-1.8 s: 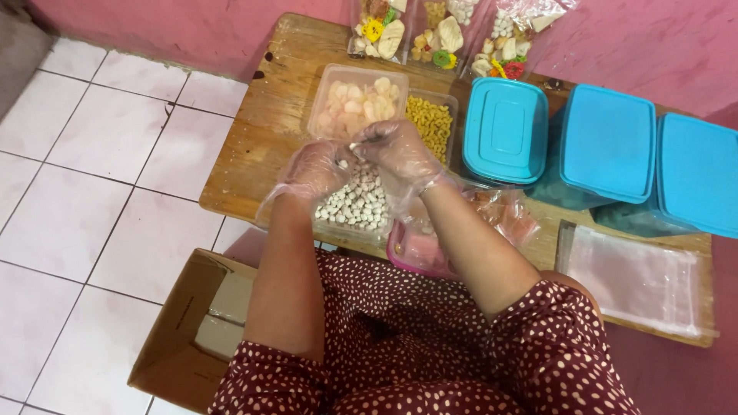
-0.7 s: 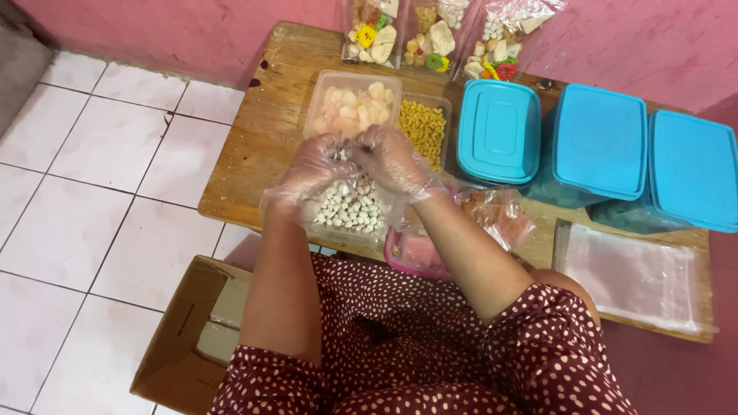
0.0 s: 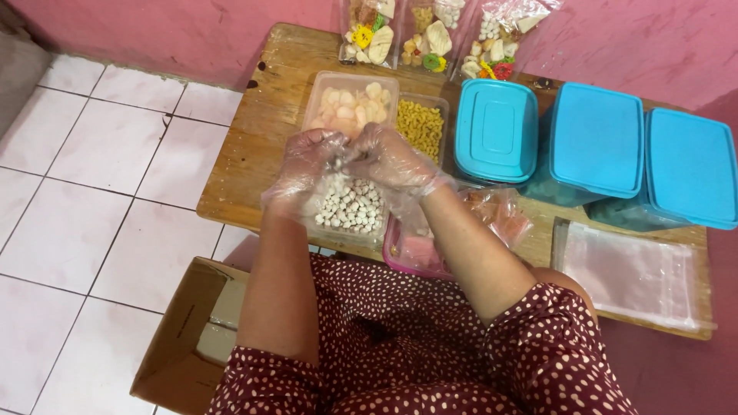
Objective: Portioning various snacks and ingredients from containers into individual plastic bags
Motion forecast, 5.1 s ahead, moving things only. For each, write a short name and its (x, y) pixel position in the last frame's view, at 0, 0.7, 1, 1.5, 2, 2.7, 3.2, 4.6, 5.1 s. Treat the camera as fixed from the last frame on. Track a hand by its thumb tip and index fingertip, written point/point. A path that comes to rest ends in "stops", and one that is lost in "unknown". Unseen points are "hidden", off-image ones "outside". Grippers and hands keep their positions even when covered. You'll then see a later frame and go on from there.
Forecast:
small clear bag of white round snacks: (338, 165) (352, 158) (345, 159) (326, 145) (336, 162) (339, 167) (336, 166) (337, 163) (334, 171)
left hand: (350, 138)/(347, 141) (368, 180)/(356, 129) (367, 163)/(361, 152) (351, 141)/(329, 141) (340, 159)/(334, 162) (352, 181)/(353, 175) (342, 172)/(352, 172) (336, 146)/(334, 145) (346, 147)/(344, 147)
right hand: (337, 175)/(334, 172) (351, 161)/(355, 158) (337, 141)/(338, 145) (328, 181)/(325, 177) (353, 177)/(342, 179) (339, 169)/(337, 160) (334, 174)/(332, 166) (341, 151)/(347, 145) (336, 165)/(336, 159)

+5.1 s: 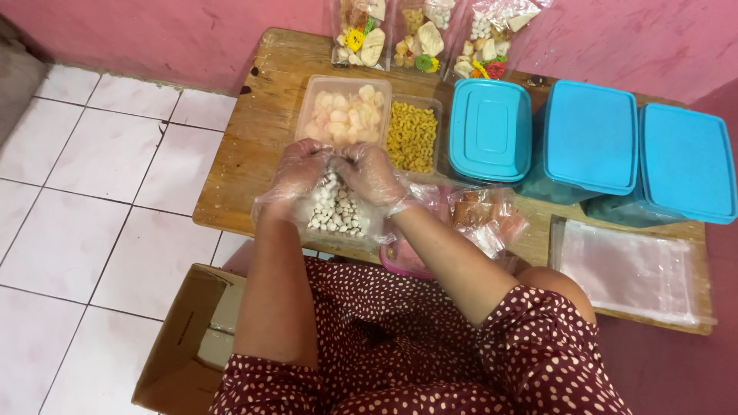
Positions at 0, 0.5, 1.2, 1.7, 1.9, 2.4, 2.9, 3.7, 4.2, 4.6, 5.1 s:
small clear bag of white round snacks: (330, 174) (335, 177) (334, 173) (336, 169) (332, 169) (340, 172) (345, 168) (343, 166) (346, 165) (352, 158) (341, 154)
left hand: (340, 150)/(339, 150) (339, 159)/(338, 160) (339, 156)/(341, 152) (344, 154)/(348, 149) (340, 149)/(343, 147) (345, 166)/(348, 155) (363, 183)/(350, 164) (354, 176)/(353, 161) (351, 179)/(356, 159) (359, 175)/(359, 155) (359, 174)/(352, 159)
right hand: (331, 168)/(331, 162) (342, 159)/(339, 156) (334, 162)/(337, 155) (341, 171)/(344, 156) (341, 165)/(342, 157) (343, 151)/(343, 151) (339, 168)/(338, 163) (336, 164)/(325, 156) (344, 176)/(347, 174) (360, 147)/(359, 137) (353, 160)/(344, 149)

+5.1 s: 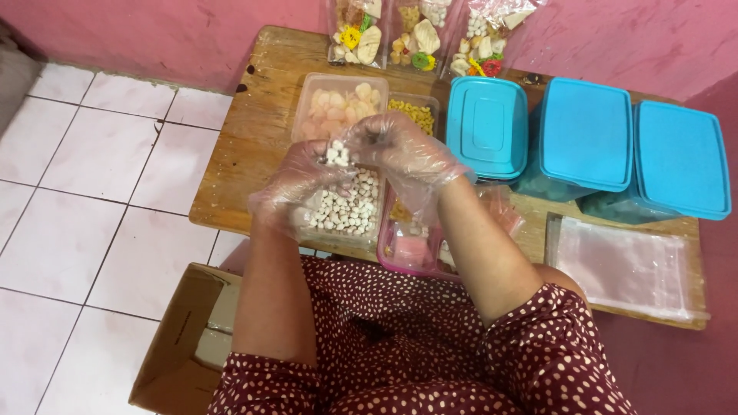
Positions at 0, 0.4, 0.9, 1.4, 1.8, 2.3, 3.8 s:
small clear bag of white round snacks: (338, 152) (340, 161) (340, 161) (316, 154) (319, 160) (325, 167) (343, 176)
left hand: (356, 172)/(349, 157) (363, 166)/(360, 159) (369, 180)/(353, 152) (330, 152)/(316, 142) (333, 161)/(330, 156) (337, 169)/(335, 162) (360, 194)/(360, 173)
right hand: (350, 158)/(341, 147) (341, 169)/(336, 166) (342, 166)/(346, 160) (335, 165)/(340, 163) (340, 219)/(343, 216) (336, 207)/(336, 211) (343, 176)/(333, 173)

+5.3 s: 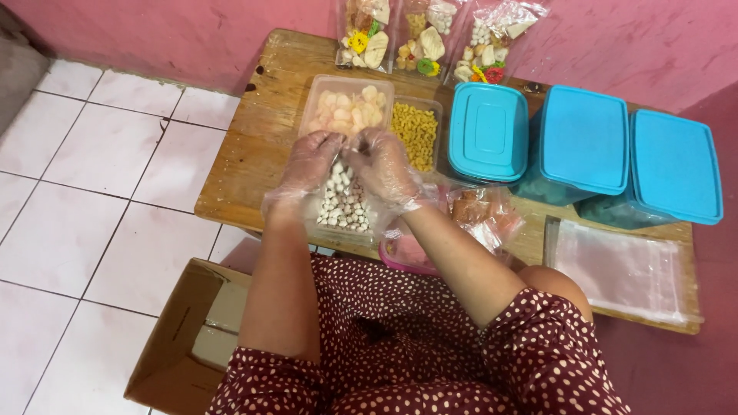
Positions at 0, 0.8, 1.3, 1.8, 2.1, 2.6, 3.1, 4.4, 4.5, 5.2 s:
small clear bag of white round snacks: (339, 173) (326, 169) (325, 168) (328, 166) (333, 168) (338, 167) (339, 172) (352, 163) (352, 161) (393, 178)
left hand: (348, 137)/(351, 144) (338, 149)/(333, 147) (340, 143)/(337, 144) (346, 143)/(340, 141) (352, 144)/(346, 144) (353, 155)/(344, 148) (358, 161)/(352, 152) (363, 144)/(355, 142) (364, 140)/(356, 139) (399, 165)/(394, 155)
right hand: (346, 153)/(348, 156) (355, 158)/(356, 147) (337, 170)/(333, 152) (340, 159)/(344, 150) (338, 157)/(338, 149) (347, 159)/(350, 150) (350, 163)/(348, 160) (358, 152)/(358, 150) (358, 157)/(360, 149) (401, 165)/(401, 161)

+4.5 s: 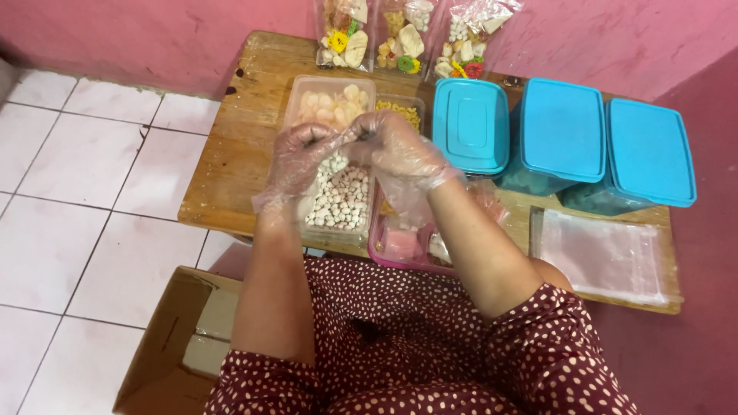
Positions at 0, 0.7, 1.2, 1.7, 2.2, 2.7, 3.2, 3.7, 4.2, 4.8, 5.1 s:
small clear bag of white round snacks: (336, 159) (378, 175) (387, 154) (387, 167) (399, 169) (403, 198) stops
large empty clear plastic bag: (600, 256) (600, 256) (600, 256) (600, 256) (600, 256) (600, 256) (600, 256) (600, 256) (590, 253) (705, 257) (735, 282)
left hand: (347, 138)/(339, 137) (384, 162)/(378, 152) (386, 141)/(378, 138) (396, 155)/(393, 146) (375, 128)/(370, 121) (339, 123)/(334, 119) (318, 110)/(315, 119) (325, 105)/(317, 110) (316, 106)/(314, 114) (338, 100)/(333, 106) (446, 138)/(447, 134)
right hand: (342, 155)/(344, 147) (386, 162)/(385, 158) (401, 145)/(397, 143) (392, 160)/(393, 153) (409, 166)/(405, 163) (403, 173)/(400, 163) (644, 169)/(641, 179) (555, 272)/(601, 239) (609, 265)/(659, 261) (736, 279)/outside outside/(734, 298)

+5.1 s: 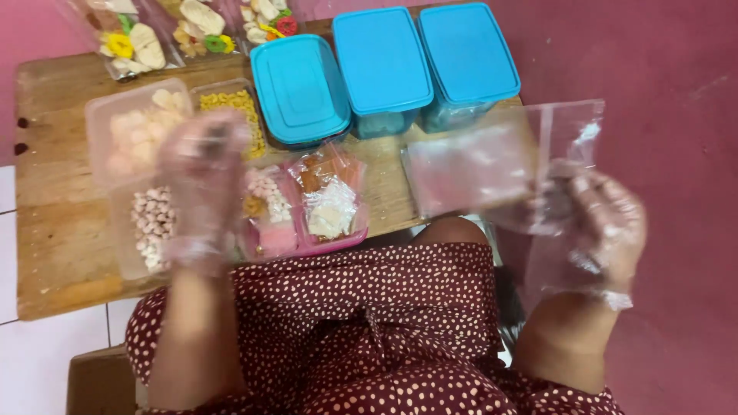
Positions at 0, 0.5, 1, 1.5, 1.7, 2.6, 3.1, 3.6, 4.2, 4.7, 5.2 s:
large empty clear plastic bag: (519, 167) (351, 219) (398, 264) (331, 264) (288, 268) (201, 277) (117, 219) (210, 193) (162, 197) (191, 205) (153, 219)
left hand: (240, 122)/(241, 117) (384, 197)/(386, 187) (412, 224)/(426, 227) (400, 229)/(400, 234) (387, 231)/(383, 231) (324, 229)/(316, 217) (318, 233)/(305, 198) (306, 192)/(277, 185) (349, 226)/(259, 146) (310, 184)/(276, 140) (313, 212)/(307, 144)
right hand: (574, 183)/(558, 170) (383, 244)/(383, 208) (392, 258)/(407, 220) (384, 262)/(392, 229) (372, 268)/(375, 236) (316, 208)/(305, 205) (274, 196)/(269, 203) (303, 169)/(292, 155) (285, 189)/(278, 195) (300, 170)/(298, 161) (318, 193)/(294, 195)

